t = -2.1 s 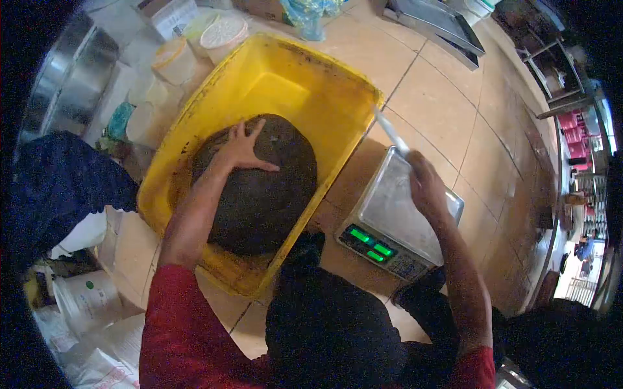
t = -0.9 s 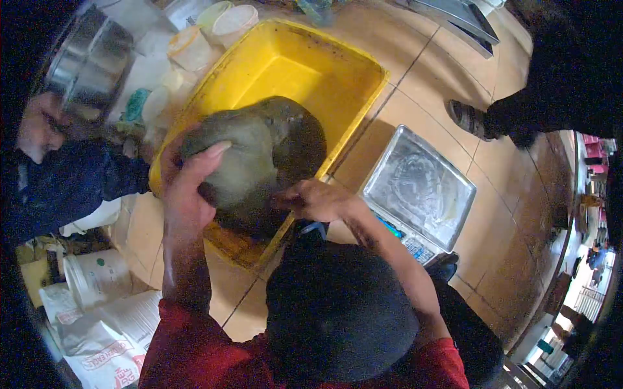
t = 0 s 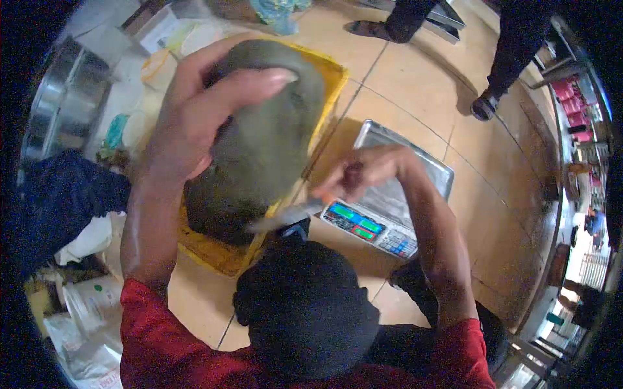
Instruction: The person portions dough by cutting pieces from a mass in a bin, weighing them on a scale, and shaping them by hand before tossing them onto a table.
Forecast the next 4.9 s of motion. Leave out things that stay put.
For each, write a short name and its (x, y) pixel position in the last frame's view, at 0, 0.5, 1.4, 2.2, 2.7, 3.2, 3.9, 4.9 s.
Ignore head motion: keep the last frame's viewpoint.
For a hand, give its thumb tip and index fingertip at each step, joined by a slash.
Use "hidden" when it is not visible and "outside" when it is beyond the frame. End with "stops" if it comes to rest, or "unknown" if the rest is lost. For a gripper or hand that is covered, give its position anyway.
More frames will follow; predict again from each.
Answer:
knife with orange-brown handle: (300, 211) (455, 184) (426, 189) (441, 199) (436, 202) stops
dark green dough piece: (261, 122) (430, 194) (405, 181) (420, 180) (408, 144) (405, 181) (545, 165) (484, 182)
left hand: (272, 76)/(273, 55) (463, 189)/(468, 133) (406, 171)/(405, 163) (397, 174)/(398, 151) (403, 105)/(406, 121) (404, 135)/(409, 137) (566, 174)/(547, 121) (510, 168)/(483, 169)
right hand: (347, 207)/(319, 199) (456, 212)/(457, 196) (433, 204)/(429, 193) (434, 210)/(443, 202) (397, 198)/(407, 188) (426, 148)/(419, 148) (511, 200)/(556, 151) (535, 179)/(505, 141)

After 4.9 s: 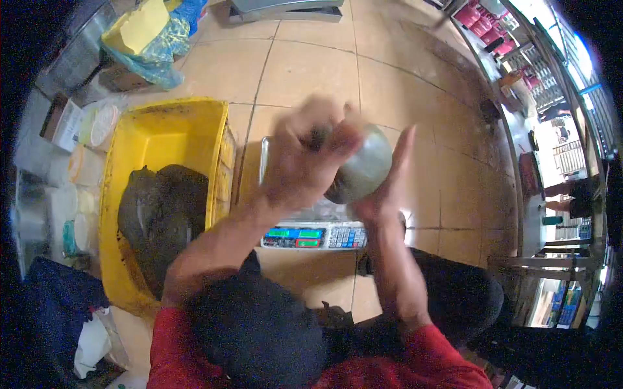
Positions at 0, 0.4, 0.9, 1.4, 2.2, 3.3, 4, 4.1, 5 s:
knife with orange-brown handle: (364, 183) (364, 183) (364, 183) (364, 183) (306, 118) (156, 247) (362, 146) (378, 150) (363, 181)
dark green dough piece: (355, 162) (305, 189) (331, 182) hidden hidden hidden hidden hidden hidden
dark green dough piece: hidden hidden hidden hidden hidden (110, 253) (311, 196) (324, 195) (313, 182)
left hand: (359, 139)/(342, 151) (286, 161)/(292, 165) (307, 139)/(325, 151) (285, 110)/(294, 106) (149, 202)/(126, 181) (90, 247)/(99, 234) (340, 173)/(317, 128) (358, 150)/(337, 99) (333, 191)/(339, 179)
right hand: (431, 121)/(377, 99) (299, 172)/(309, 158) (350, 168)/(347, 160) unknown

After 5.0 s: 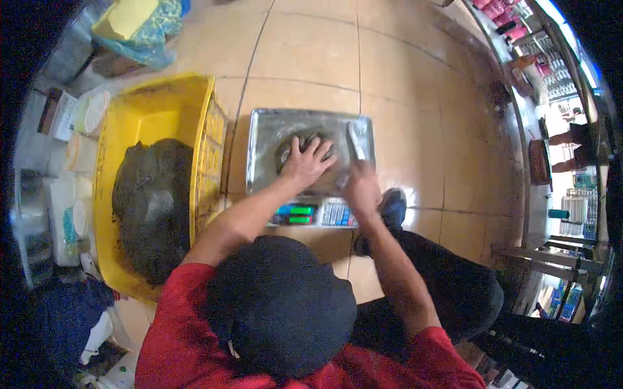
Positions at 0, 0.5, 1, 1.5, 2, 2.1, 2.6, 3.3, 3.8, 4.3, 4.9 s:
dark green dough piece: (304, 156) (292, 127) (287, 129) (385, 118) (315, 145) (335, 137) (300, 160) hidden hidden hidden hidden
left hand: (325, 166)/(331, 152) (246, 91)/(261, 81) (203, 220)/(161, 7) (403, 18)/(395, 36) (396, 112)/(343, 103) (332, 97)/(325, 114) (282, 140)/(293, 149) (273, 45)/(296, 51) (147, 95)/(171, 75) (91, 187)/(99, 173) (136, 148)/(147, 134)
right hand: (345, 176)/(347, 167) (319, 95)/(308, 102) (278, 251)/(377, 28) (410, 68)/(434, 67) (398, 83)/(366, 57) (404, 113)/(348, 93) (296, 142)/(313, 141) unknown

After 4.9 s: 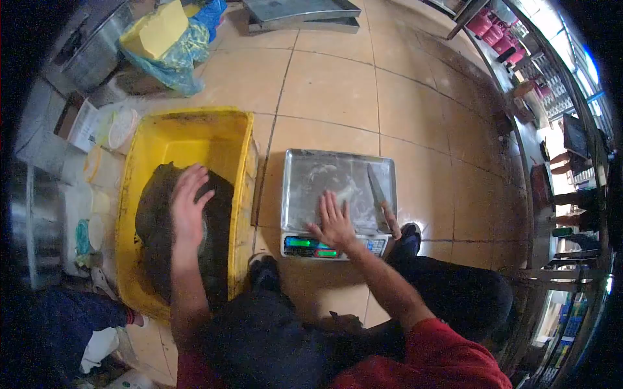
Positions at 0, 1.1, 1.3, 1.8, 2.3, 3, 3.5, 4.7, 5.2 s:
knife with orange-brown handle: (383, 201) (220, 197) (194, 234) (185, 258) (311, 163) (368, 180) (356, 192) (379, 181) (385, 207)
dark green dough piece: hidden hidden (195, 261) (143, 261) (250, 166) (330, 200) (330, 200) (332, 200) (308, 164)
left hand: (188, 180)/(197, 166) (191, 252)/(196, 242) (172, 269)/(178, 259) (119, 261)/(124, 247) (258, 154)/(222, 133) (300, 189)/(289, 170) (268, 201)/(255, 185) (350, 218)/(351, 190) (301, 135)/(329, 144)
right hand: (321, 212)/(330, 190) (230, 193)/(221, 192) (209, 226)/(201, 225) (192, 264)/(182, 259) (328, 192)/(322, 178) (378, 201)/(378, 187) (356, 205)/(352, 190) (379, 201)/(378, 194) (346, 202)/(344, 194)

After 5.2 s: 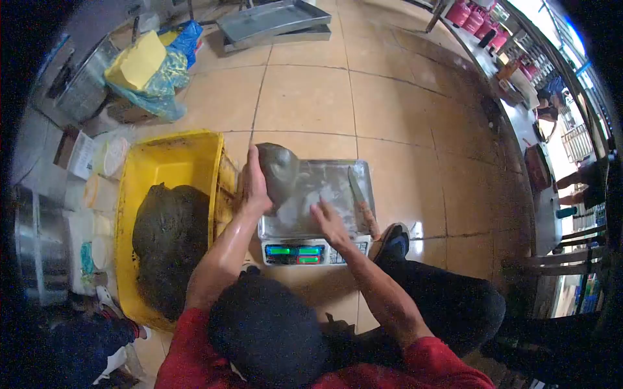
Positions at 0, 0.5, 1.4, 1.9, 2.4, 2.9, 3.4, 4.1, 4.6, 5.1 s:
knife with orange-brown handle: (363, 203) (363, 203) (363, 203) (363, 203) (363, 203) (363, 203) (363, 203) (363, 203) (289, 162) (162, 245)
dark green dough piece: (276, 174) (277, 208) (280, 196) (315, 163) (304, 210) (289, 216) (313, 196) hidden hidden hidden
left hand: (254, 146)/(284, 152) (249, 187)/(260, 172) (269, 190)/(266, 157) (339, 117)/(342, 118) (327, 208)/(322, 177) (269, 186)/(285, 192) (268, 162)/(282, 167) (178, 185)/(180, 174) (164, 230)/(136, 217) (156, 285)/(154, 273)
right hand: (314, 206)/(315, 199) (262, 174)/(271, 165) (286, 222)/(310, 194) (349, 141)/(366, 119) (330, 140)/(321, 126) (282, 195)/(298, 181) (353, 183)/(344, 180) (411, 162)/(424, 149) (298, 187)/(292, 172) (173, 235)/(168, 237)

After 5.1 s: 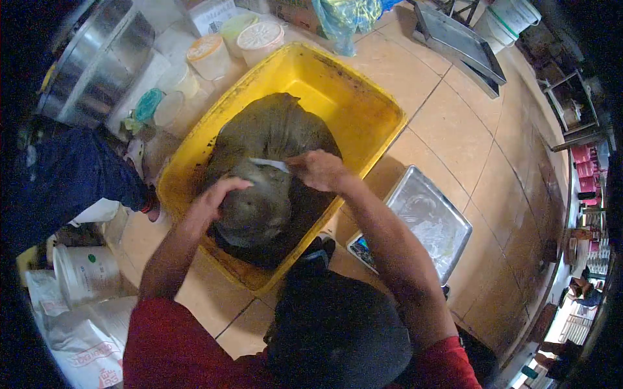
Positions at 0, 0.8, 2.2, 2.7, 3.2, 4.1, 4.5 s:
knife with orange-brown handle: (282, 166) (267, 228) (452, 250) (349, 155) (438, 203) (475, 274) (475, 274)
dark green dough piece: (251, 204) (330, 157) (430, 240) (431, 235) (431, 235) (463, 229) (452, 235)
left hand: (244, 203)/(249, 188) (306, 90)/(324, 92) (439, 253)/(452, 238) (292, 163)/(285, 157) (417, 198)/(405, 173) (462, 165)/(475, 194) (465, 209)/(462, 203)
right hand: (308, 169)/(295, 164) (306, 236)/(291, 223) (452, 262)/(454, 256) (353, 185)/(350, 171) (432, 231)/(432, 222) (484, 227)/(468, 215) (466, 224)/(467, 217)

